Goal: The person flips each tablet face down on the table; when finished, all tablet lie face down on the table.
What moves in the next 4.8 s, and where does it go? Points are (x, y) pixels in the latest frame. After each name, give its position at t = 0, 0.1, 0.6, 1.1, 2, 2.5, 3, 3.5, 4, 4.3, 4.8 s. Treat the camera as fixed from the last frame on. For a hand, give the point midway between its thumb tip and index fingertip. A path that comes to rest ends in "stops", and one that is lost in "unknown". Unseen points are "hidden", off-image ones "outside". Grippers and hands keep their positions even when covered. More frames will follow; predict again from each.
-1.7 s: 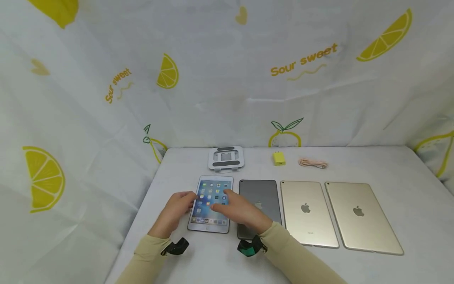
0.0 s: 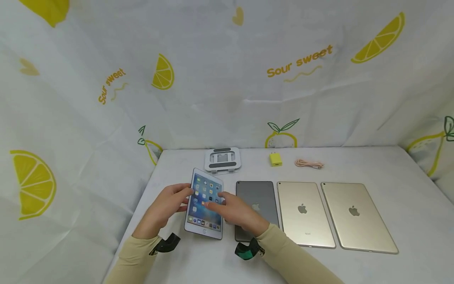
small gold tablet with white front: (206, 203) (206, 203) (209, 202) (213, 201) (216, 200) (223, 201) (229, 201) (232, 202) (225, 204) (222, 206) (216, 207)
left hand: (197, 188) (197, 188) (203, 185) (210, 183) (215, 183) (224, 191) (224, 194) (221, 193) (216, 192) (214, 192) (209, 191)
right hand: (217, 200) (217, 200) (216, 198) (216, 195) (220, 193) (228, 187) (238, 189) (246, 192) (243, 197) (241, 198) (238, 202)

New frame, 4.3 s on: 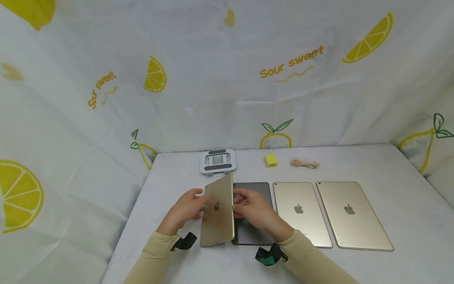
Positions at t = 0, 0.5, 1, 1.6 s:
small gold tablet with white front: (218, 209) (212, 211) (210, 212) (209, 213)
left hand: (209, 195) (205, 194) (201, 194) (200, 194)
right hand: (237, 201) (234, 205) (232, 208) (229, 212)

